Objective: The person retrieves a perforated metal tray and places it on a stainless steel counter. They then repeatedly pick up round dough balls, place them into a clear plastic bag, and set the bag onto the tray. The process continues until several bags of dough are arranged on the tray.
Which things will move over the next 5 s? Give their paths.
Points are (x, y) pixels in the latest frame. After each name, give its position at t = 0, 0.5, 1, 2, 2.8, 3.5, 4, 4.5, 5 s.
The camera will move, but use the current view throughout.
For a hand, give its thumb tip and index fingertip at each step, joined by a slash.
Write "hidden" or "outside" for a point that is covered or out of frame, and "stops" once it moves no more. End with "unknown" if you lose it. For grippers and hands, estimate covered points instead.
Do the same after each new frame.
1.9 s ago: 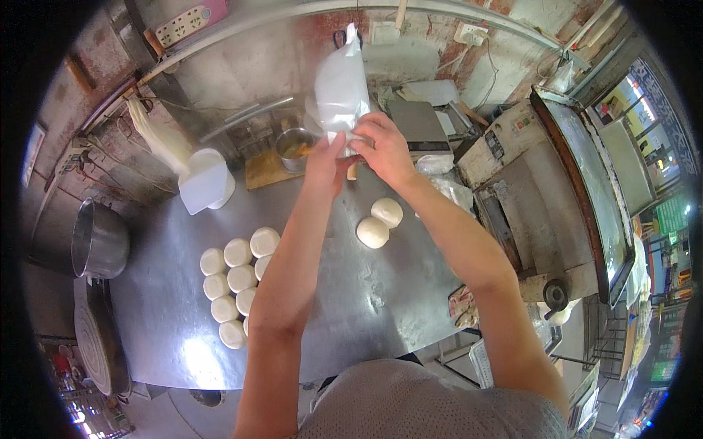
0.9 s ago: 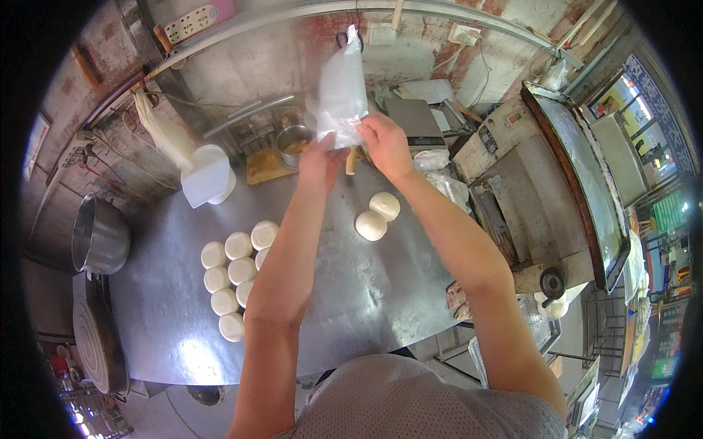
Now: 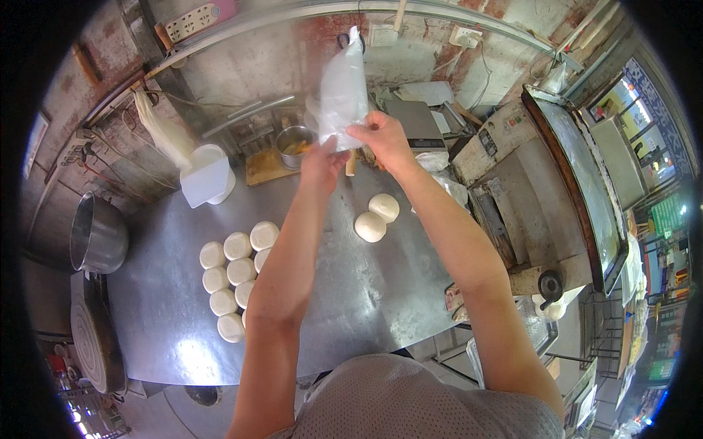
clear plastic bag: hidden hidden hidden (346, 100) (350, 226) (284, 307) (301, 309) (329, 309) (348, 308)
left hand: (330, 136)/(332, 133) (328, 138)/(332, 134) (333, 139)/(334, 136) (341, 128)/(344, 127) (331, 212)/(335, 215) (258, 305)/(263, 293) (270, 276)/(265, 266) (354, 312)/(359, 308) (363, 307)/(365, 307)
right hand: (352, 128)/(361, 134) (356, 129)/(361, 135) (366, 126)/(365, 136) (357, 140)/(360, 144) (334, 313)/(338, 309) (317, 311)/(310, 306) (338, 306)/(346, 311) (357, 313)/(365, 312) (374, 308)/(372, 311)

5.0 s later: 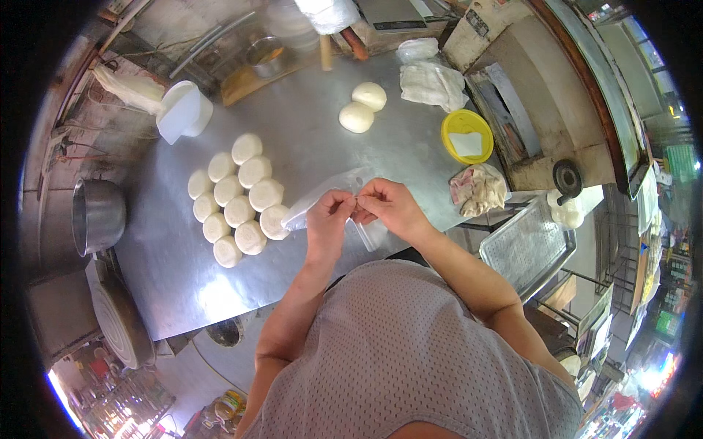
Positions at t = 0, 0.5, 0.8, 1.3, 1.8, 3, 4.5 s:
clear plastic bag: (333, 202) (358, 206) (355, 183) (376, 186) (367, 190) (368, 189) (369, 180)
left hand: (351, 199)/(352, 199) (338, 191)/(342, 189) (313, 188)/(316, 188) (319, 227)/(318, 216) (339, 182)/(326, 154) (304, 179)/(300, 183) (328, 195)/(323, 177)
right hand: (360, 197)/(359, 202) (387, 181)/(381, 189) (380, 186)/(383, 190) (419, 144)/(423, 150) (356, 200)/(360, 190) (433, 172)/(436, 169) (412, 184)/(401, 165)

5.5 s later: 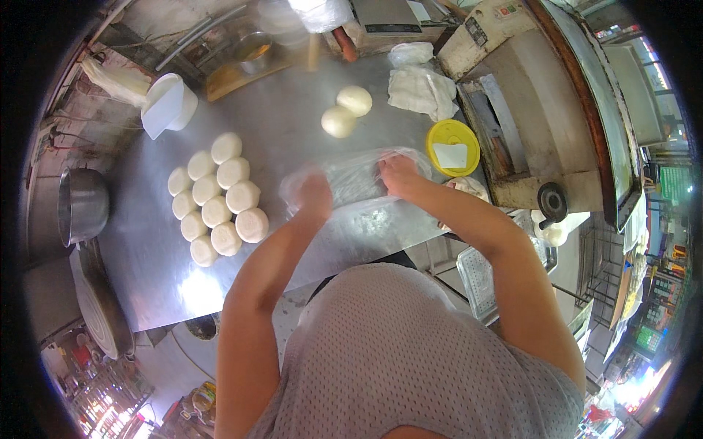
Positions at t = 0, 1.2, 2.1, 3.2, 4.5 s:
clear plastic bag: (355, 181) (354, 176) (355, 172) (355, 172) (352, 166)
pair of round dough balls: (346, 111) (346, 111) (346, 111) (343, 113) (352, 183)
left hand: (322, 192)/(320, 182) (328, 201)/(334, 180) (234, 211)/(226, 191) (308, 153)/(311, 144) (306, 179)/(315, 182)
right hand: (387, 177)/(385, 167) (385, 181)/(379, 161) (239, 183)/(246, 165) (358, 116)/(337, 91) (364, 194)/(363, 162)

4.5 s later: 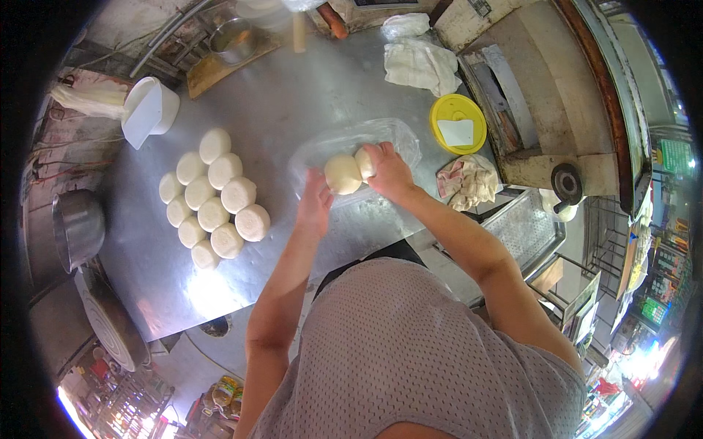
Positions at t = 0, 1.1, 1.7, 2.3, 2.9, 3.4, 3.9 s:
clear plastic bag: (354, 151) (343, 167) stops
cluster of four round dough balls: (232, 182) (232, 182) (220, 192) (198, 204) (204, 214) (251, 205) (327, 179)
left hand: (306, 169)/(315, 170) (242, 235)/(226, 219) (231, 222)/(223, 202) (244, 216)/(202, 216) (228, 235)/(191, 224) (247, 226)/(222, 179) (319, 169)/(301, 146)
right hand: (368, 179)/(365, 145) (272, 206)/(277, 180) (213, 205)/(207, 180) (187, 186)/(172, 188) (217, 188)/(190, 195) (263, 199)/(251, 167) (343, 145)/(324, 155)

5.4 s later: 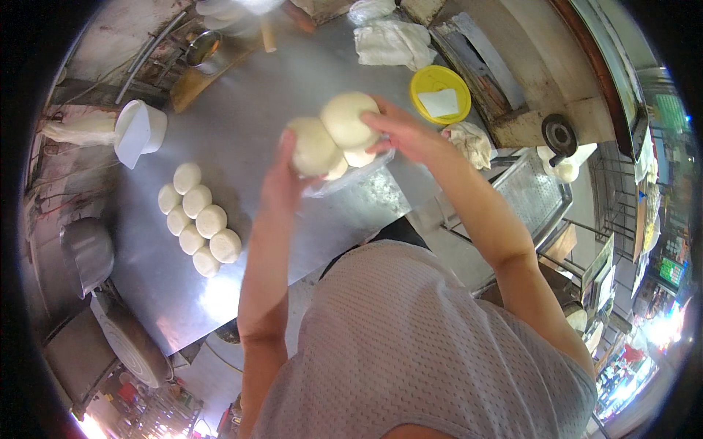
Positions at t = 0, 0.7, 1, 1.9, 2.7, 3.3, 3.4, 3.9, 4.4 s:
clear plastic bag: (349, 173) (349, 173) (349, 173) (349, 173) (345, 139) (330, 153) (339, 148) (359, 141) (358, 137)
cluster of four round dough balls: (332, 134) (341, 149) (341, 149) (334, 151) (336, 146) (338, 150) (343, 149) stops
left hand: (285, 133)/(303, 130) (303, 145)/(313, 144) (305, 146)/(313, 143) (291, 180)/(263, 170) (283, 173)/(301, 157) (326, 188)/(325, 163) (332, 189)/(329, 164) (342, 204)/(333, 173) (326, 194)/(321, 182)
right hand: (363, 115)/(356, 101) (360, 126)/(357, 123) (363, 124)/(358, 121) (349, 181)/(323, 156) (347, 181)/(324, 155) (357, 146)/(354, 117) (394, 117)/(400, 104) (421, 127)/(424, 96) (380, 171)/(377, 168)

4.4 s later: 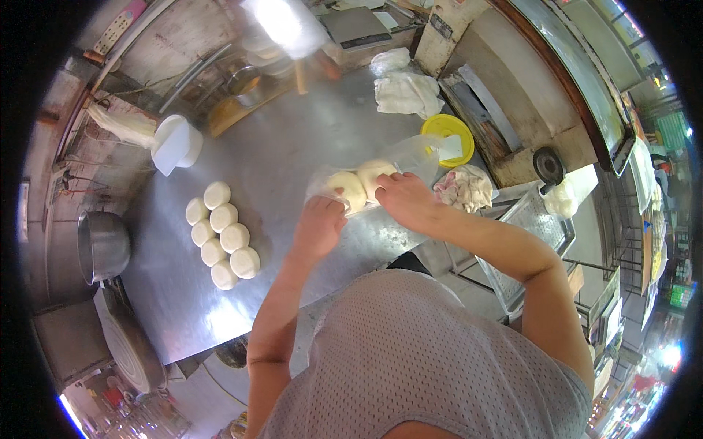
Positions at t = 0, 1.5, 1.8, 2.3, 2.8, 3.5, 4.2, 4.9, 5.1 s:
left hand: (343, 221)/(340, 210) (344, 187)/(334, 187) (341, 186)/(332, 178) (393, 243)/(386, 210) (389, 224)/(379, 190) (382, 225)/(374, 200) (330, 200)/(330, 202) (360, 201)/(357, 179) (357, 188)/(355, 180)
right hand: (391, 203)/(389, 201) (378, 170)/(382, 164) (376, 175)/(357, 167) (377, 179)/(352, 178) (375, 174)/(356, 160) (367, 198)/(363, 193) (372, 209)/(358, 196) (372, 210)/(361, 197) (374, 216)/(361, 201)

